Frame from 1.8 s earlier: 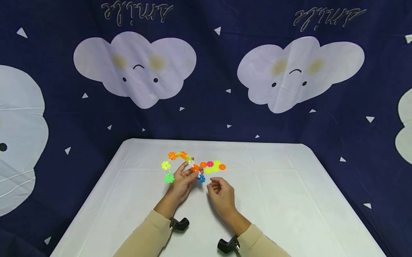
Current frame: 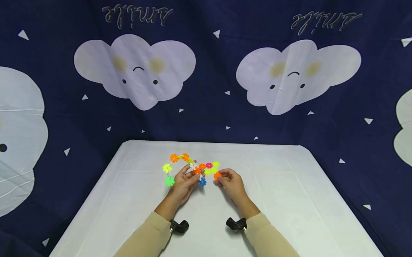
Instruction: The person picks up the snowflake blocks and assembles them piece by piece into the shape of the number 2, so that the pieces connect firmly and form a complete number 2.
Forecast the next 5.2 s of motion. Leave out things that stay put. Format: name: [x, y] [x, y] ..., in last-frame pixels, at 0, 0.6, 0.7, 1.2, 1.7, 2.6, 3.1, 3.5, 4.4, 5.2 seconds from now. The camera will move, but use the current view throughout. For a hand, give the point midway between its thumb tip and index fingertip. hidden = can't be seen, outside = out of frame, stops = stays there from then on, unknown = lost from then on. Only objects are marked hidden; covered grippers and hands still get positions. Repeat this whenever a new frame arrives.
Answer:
multicolored snowflake block chain: [192, 166] [191, 165] [191, 165] [191, 164] [193, 165] [195, 164] [198, 162] [203, 161] [201, 157] [202, 158]
orange snowflake block: [217, 176] [207, 187] [207, 188] [206, 188] [207, 188] [207, 187] [208, 187] [208, 186] [203, 180] [202, 179]
left hand: [197, 169] [195, 168] [195, 168] [196, 168] [197, 169] [199, 171] [203, 175] [207, 181] [203, 173] [202, 172]
right hand: [219, 176] [208, 186] [208, 186] [207, 186] [207, 186] [208, 186] [209, 185] [209, 187] [216, 179] [214, 169]

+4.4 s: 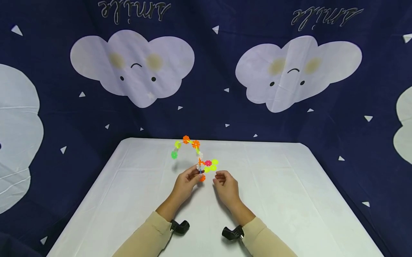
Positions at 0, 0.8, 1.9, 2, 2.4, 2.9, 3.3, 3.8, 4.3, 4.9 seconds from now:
multicolored snowflake block chain: [200, 155] [200, 156] [201, 157] [201, 157] [203, 159] [202, 161] [205, 164] [207, 165] [206, 161] [207, 160]
yellow snowflake block: [213, 168] [213, 168] [210, 173] [209, 173] [208, 175] [208, 176] [209, 179] [209, 181] [208, 177] [208, 176]
right hand: [215, 177] [213, 167] [211, 175] [211, 175] [210, 176] stops

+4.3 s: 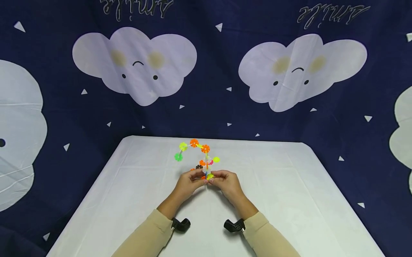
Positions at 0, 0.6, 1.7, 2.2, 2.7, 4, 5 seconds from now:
yellow snowflake block: [217, 160] [217, 160] [217, 160] [217, 160] [216, 161] [215, 174] [212, 178]
right hand: [211, 177] [210, 178] [217, 167] [218, 159] [215, 159] [216, 174] [214, 178]

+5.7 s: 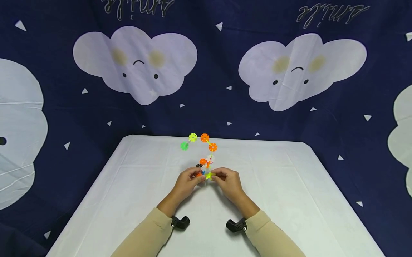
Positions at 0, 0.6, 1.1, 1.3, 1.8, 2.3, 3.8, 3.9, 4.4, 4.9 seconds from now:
multicolored snowflake block chain: [211, 158] [206, 156] [201, 154] [200, 153] [201, 154] [202, 154] [204, 155] [205, 155] [207, 156] [209, 160]
yellow snowflake block: [207, 176] [206, 173] [203, 169] [202, 169] [202, 169] [202, 170] [203, 171] [203, 171] [204, 172] [205, 174]
yellow snowflake block: [210, 175] [210, 171] [207, 167] [207, 167] [207, 167] [207, 167] [207, 169] [207, 169] [207, 171] [209, 173]
left hand: [205, 174] [204, 173] [199, 169] [199, 168] [199, 169] [199, 169] [200, 170] [200, 170] [201, 171] [203, 173]
right hand: [212, 175] [212, 172] [212, 170] [210, 170] [208, 166] [207, 167] [215, 168] [215, 168] [215, 170] [215, 173]

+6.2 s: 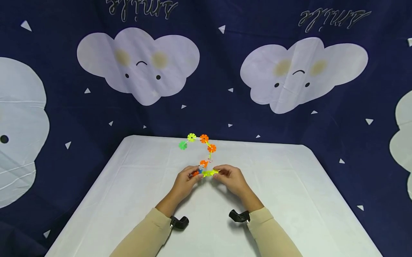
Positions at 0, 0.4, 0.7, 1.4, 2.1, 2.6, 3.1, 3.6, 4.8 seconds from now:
pink snowflake block: [209, 161] [209, 161] [209, 161] [209, 161] [209, 162] [214, 163] [221, 165] [219, 168] [218, 171]
right hand: [215, 173] [219, 168] [218, 169] [214, 161] [211, 162] [212, 166] [221, 165] [219, 167] [217, 171]

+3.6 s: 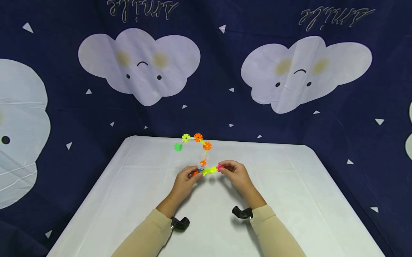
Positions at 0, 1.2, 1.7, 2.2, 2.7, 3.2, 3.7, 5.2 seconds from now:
multicolored snowflake block chain: [206, 156] [207, 156] [208, 155] [205, 158] [196, 154] [191, 152] [193, 153] [197, 155]
orange snowflake block: [195, 173] [194, 173] [194, 173] [187, 175] [181, 172] [177, 170] [178, 171] [181, 172]
yellow snowflake block: [204, 173] [203, 173] [203, 173] [196, 175] [190, 170] hidden hidden hidden
yellow snowflake block: [209, 171] [208, 173] [208, 172] [200, 174] [195, 169] [192, 167] [193, 167] [195, 169]
yellow snowflake block: [213, 170] [213, 173] [213, 170] [205, 174] [199, 169] [196, 167] [197, 168] [200, 170]
pink snowflake block: [220, 168] [219, 172] [219, 169] [211, 172] [206, 168] [202, 165] [202, 166] [206, 168]
orange snowflake block: [203, 163] [203, 163] [203, 163] [203, 163] [203, 163] [203, 163] [205, 163] [213, 166]
left hand: [201, 171] [201, 171] [202, 171] [203, 173] [197, 170] [193, 167] [194, 168] [197, 170]
right hand: [220, 167] [218, 171] [218, 169] [211, 173] [212, 167] [208, 164] [205, 164] [215, 165]

